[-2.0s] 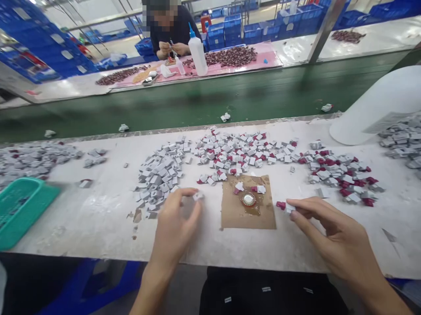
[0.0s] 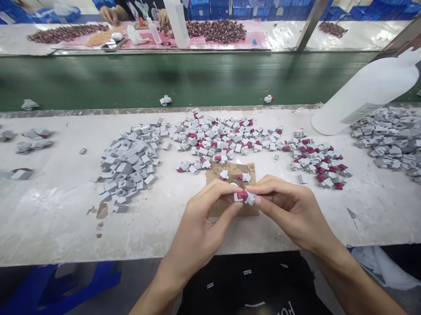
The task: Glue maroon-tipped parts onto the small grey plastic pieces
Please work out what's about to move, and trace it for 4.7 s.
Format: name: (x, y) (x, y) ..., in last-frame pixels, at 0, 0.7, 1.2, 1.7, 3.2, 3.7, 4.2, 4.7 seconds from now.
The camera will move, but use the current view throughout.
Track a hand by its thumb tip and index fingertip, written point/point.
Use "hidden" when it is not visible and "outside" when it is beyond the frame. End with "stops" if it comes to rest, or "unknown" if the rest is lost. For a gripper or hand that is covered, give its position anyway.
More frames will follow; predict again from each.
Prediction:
maroon-tipped part: (247, 198) (242, 161) (254, 96) (261, 99) (127, 86) stops
small grey plastic piece: (237, 198) (233, 157) hidden hidden (122, 87) stops
maroon-tipped part: (268, 99) (252, 98) (299, 107) (313, 124) (250, 192) (241, 191) (238, 191) (257, 183)
small grey plastic piece: hidden hidden hidden hidden hidden (184, 197) (201, 194) (240, 183)
left hand: (241, 202)/(247, 196) (231, 165)/(235, 165) (250, 100)/(251, 95) (263, 93)/(259, 89) (180, 194)/(187, 192) (186, 201)/(187, 192) (206, 198)/(209, 190) (246, 187)/(246, 180)
right hand: (250, 199)/(244, 194) (238, 96)/(240, 90) (285, 114)/(283, 119) (302, 130)/(291, 131) (255, 195)/(250, 189) (247, 193)/(241, 190) (245, 192)/(240, 188) (260, 183)/(256, 177)

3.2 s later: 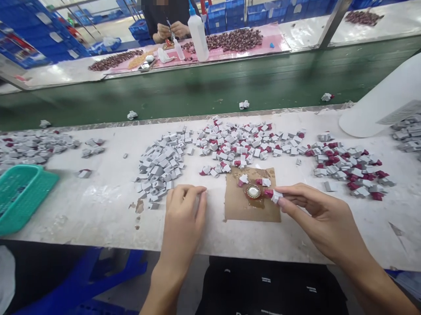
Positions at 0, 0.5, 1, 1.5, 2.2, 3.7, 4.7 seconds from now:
maroon-tipped part: (274, 195) (264, 194) (262, 195) (285, 188) (275, 177) (196, 97) (196, 97)
small grey plastic piece: hidden (209, 196) (226, 194) (266, 186) (267, 176) (193, 98) (193, 98)
maroon-tipped part: (327, 97) (327, 97) (327, 97) (327, 97) (327, 97) (310, 192) (272, 194)
left hand: (204, 193)/(210, 192) (209, 200)/(210, 191) (229, 198)/(231, 191) (269, 190)/(269, 183) (265, 181)/(268, 175) (241, 137)/(243, 133) (211, 199)/(211, 193)
right hand: (278, 199)/(273, 192) (269, 196)/(264, 192) (268, 195)/(262, 190) (285, 187)/(280, 180) (273, 175)/(264, 171) (310, 203)/(302, 195) (273, 196)/(265, 189)

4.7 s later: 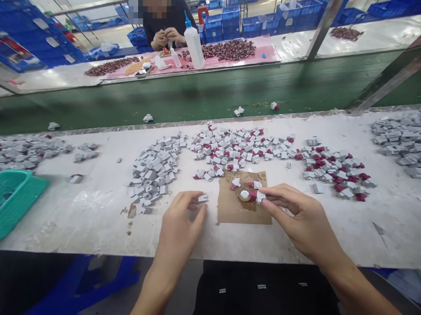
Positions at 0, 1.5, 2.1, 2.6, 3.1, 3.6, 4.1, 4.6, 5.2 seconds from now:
maroon-tipped part: (258, 197) (265, 191) (243, 184) (214, 120) (264, 99) (256, 98) (234, 105) stops
small grey plastic piece: (203, 199) (248, 190) (237, 184) hidden hidden hidden (230, 107) stops
maroon-tipped part: (274, 106) (274, 106) (274, 106) (220, 106) (294, 114) hidden hidden hidden hidden
maroon-tipped part: hidden (308, 88) (308, 88) (308, 88) (308, 88) (292, 94) (294, 139) (289, 194) (291, 198)
left hand: (203, 203)/(203, 197) (258, 194)/(254, 189) (247, 191)/(249, 186) (223, 138)/(223, 130) (261, 104)/(258, 102) (248, 106)/(246, 102) (175, 177)/(175, 167) (177, 173)/(183, 175) (209, 199)/(206, 190)
right hand: (261, 199)/(255, 192) (268, 190)/(265, 183) (249, 195)/(245, 185) (212, 106)/(216, 100) (286, 112)/(287, 113) (281, 103)/(284, 103) (297, 150)/(303, 157) (285, 199)/(283, 193) (295, 203)/(287, 198)

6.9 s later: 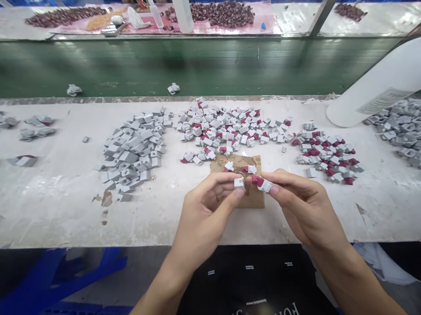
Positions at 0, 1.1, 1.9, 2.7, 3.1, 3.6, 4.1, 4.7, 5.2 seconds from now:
maroon-tipped part: (262, 184) (255, 109) (253, 78) (97, 62) stops
small grey plastic piece: (239, 183) hidden hidden (90, 62) stops
maroon-tipped part: hidden (341, 107) (344, 100) (377, 87) (291, 168) (280, 188) (259, 183) (248, 182) (267, 174)
small grey plastic piece: hidden hidden hidden hidden hidden (192, 188) (202, 193) (222, 185) (251, 174)
left hand: (247, 188)/(245, 180) (243, 125)/(245, 123) (251, 80)/(242, 78) (164, 152)/(158, 145) (167, 164)/(171, 160) (191, 192)/(194, 187) (201, 196)/(203, 191) (226, 189)/(227, 182) (256, 177)/(260, 172)
right hand: (265, 185)/(262, 175) (305, 138)/(300, 126) (306, 130)/(309, 131) (308, 131)/(300, 129) (289, 173)/(285, 166) (287, 190)/(278, 188) (267, 187)/(260, 183) (254, 181)/(248, 178) (268, 177)/(262, 168)

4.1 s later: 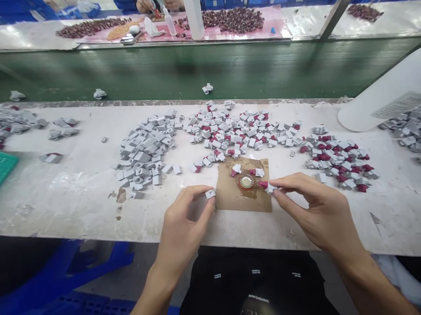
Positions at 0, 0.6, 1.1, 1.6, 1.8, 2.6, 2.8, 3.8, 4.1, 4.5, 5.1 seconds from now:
maroon-tipped part: (268, 186) (256, 183) (267, 177) (259, 200) (259, 204) (257, 101) (152, 95) stops
small grey plastic piece: (210, 193) (231, 185) (252, 176) (248, 196) (247, 200) (164, 113) (147, 96) stops
maroon-tipped part: hidden hidden hidden hidden hidden (326, 125) (333, 128) (302, 147) (278, 166) (261, 178) (263, 177)
small grey plastic piece: hidden hidden hidden hidden hidden hidden hidden hidden hidden (213, 195) (224, 185)
left hand: (209, 197)/(211, 192) (234, 191)/(235, 184) (265, 180)/(269, 175) (271, 195)/(277, 191) (279, 194)/(285, 187) (273, 88)/(265, 86) (263, 89)/(255, 86) (187, 136)/(186, 135) (210, 188)/(220, 187) (212, 198)/(210, 187) (229, 188)/(229, 183)
right hand: (275, 190)/(268, 186) (263, 184)/(257, 181) (277, 181)/(271, 171) (282, 196)/(275, 187) (291, 197)/(289, 185) (316, 132)/(315, 137) (314, 134)/(318, 142) (297, 152)/(288, 154) (277, 171)/(270, 166) (264, 181)/(255, 178) (265, 179)/(258, 176)

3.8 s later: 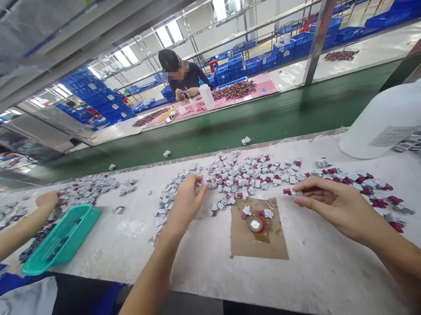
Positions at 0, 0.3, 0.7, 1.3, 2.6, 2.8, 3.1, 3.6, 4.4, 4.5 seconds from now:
maroon-tipped part: (292, 192) (273, 212) (262, 222) (263, 222) (285, 205) (280, 177) (265, 128) (263, 131) (235, 150) (235, 150)
small grey plastic piece: hidden hidden (229, 237) (235, 229) (274, 205) (273, 177) hidden hidden (233, 151) (233, 151)
maroon-tipped part: hidden hidden hidden hidden (337, 119) (337, 119) (314, 124) (288, 130) (269, 284) (271, 285)
left hand: (206, 184)/(205, 183) (225, 232)/(234, 229) (229, 241)/(226, 229) (240, 231)/(240, 226) (279, 210)/(277, 210) (277, 178)/(274, 175) (266, 129)/(264, 127) (265, 132)/(266, 126) (278, 275)/(282, 278) (271, 272)/(274, 272)
right hand: (291, 195)/(291, 193) (277, 214)/(272, 208) (270, 224)/(261, 221) (269, 222)/(263, 218) (285, 210)/(277, 201) (290, 178)/(281, 163) (299, 123)/(304, 114) (280, 132)/(283, 127) (286, 287)/(269, 268) (291, 280)/(276, 267)

